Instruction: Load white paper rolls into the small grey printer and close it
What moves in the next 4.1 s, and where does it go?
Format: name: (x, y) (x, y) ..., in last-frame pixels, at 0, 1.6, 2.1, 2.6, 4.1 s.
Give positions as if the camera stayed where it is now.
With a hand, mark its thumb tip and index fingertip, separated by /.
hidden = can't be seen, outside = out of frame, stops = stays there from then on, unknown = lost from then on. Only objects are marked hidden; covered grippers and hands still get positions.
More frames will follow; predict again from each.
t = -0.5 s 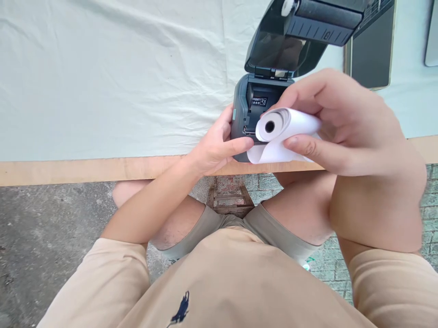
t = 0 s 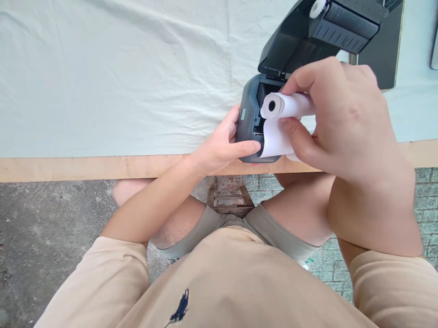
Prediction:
white paper roll: (287, 106) (268, 100) (270, 106) (266, 147) (274, 107)
left hand: (261, 146)/(259, 106) (256, 123)/(255, 110) (264, 143)/(253, 110) (268, 150)/(253, 111) (241, 95)/(264, 107)
right hand: (286, 125)/(281, 96) (288, 127)/(269, 120) unknown

